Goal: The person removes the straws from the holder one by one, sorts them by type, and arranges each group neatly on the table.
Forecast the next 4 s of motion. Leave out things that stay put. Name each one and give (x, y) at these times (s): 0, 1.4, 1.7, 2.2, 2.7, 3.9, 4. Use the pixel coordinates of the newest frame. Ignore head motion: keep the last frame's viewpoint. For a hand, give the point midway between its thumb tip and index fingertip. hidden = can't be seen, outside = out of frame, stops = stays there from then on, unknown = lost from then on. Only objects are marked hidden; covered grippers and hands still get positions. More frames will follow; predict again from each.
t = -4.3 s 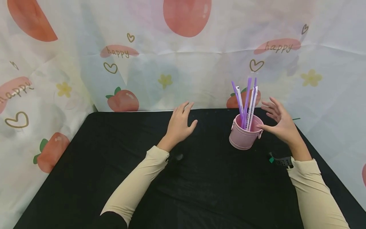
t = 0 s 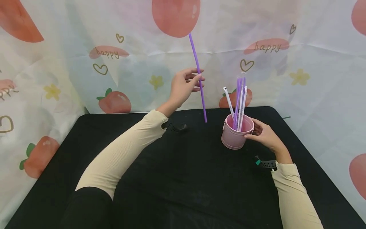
purple bendy straw: (200, 77) (131, 130) (126, 134) (127, 139) stops
left hand: (210, 74) (141, 121) (135, 125) (135, 131) (136, 134) (133, 132) (133, 131)

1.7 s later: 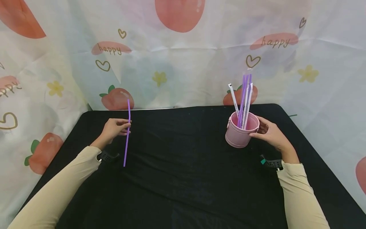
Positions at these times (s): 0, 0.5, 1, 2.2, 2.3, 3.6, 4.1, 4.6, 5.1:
purple bendy straw: (128, 132) (130, 137) stops
left hand: (138, 123) (137, 129) (139, 132) (136, 129) (135, 128) (168, 108) (186, 103) (206, 96) (227, 95)

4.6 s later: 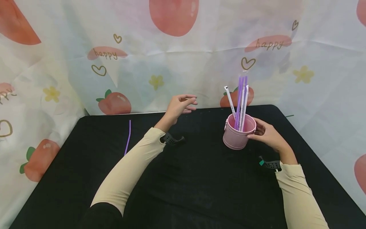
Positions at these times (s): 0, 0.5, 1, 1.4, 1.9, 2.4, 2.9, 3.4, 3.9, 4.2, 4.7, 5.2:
purple straw in clear wrapper: (238, 106) (238, 106) (238, 106) (238, 106) (238, 106) (255, 106) (259, 107) (253, 105) (248, 98) (246, 92) (242, 81) (231, 85)
left hand: (203, 98) (224, 97) (239, 100) (245, 100) (250, 103) (258, 109) (258, 116) (255, 113) (252, 103) (251, 97) (249, 86) (238, 86)

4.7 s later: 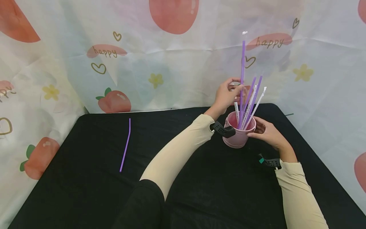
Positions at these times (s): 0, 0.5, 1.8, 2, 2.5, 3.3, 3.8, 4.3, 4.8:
purple straw in clear wrapper: (242, 80) (231, 83) (166, 114) (153, 116) (126, 125) (117, 137) (119, 142) stops
left hand: (249, 84) (238, 85) (174, 110) (161, 114) (134, 120) (126, 134) (127, 138) (127, 138) (124, 135)

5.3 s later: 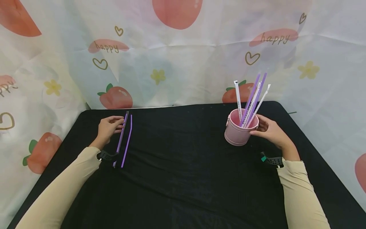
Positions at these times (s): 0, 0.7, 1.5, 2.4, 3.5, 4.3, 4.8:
left hand: (131, 118) (159, 103) (200, 93) (237, 94) (246, 106) (245, 104) (243, 102)

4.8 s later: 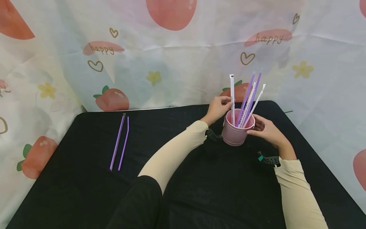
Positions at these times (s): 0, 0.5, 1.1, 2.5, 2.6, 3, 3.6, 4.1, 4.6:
white paper-wrapped straw: (233, 102) (231, 97) (228, 90) (202, 88) (198, 91) (180, 101) (164, 117) (169, 131) (171, 137)
left hand: (239, 102) (238, 97) (235, 87) (209, 85) (206, 88) (188, 97) (172, 110) (175, 122) (177, 129)

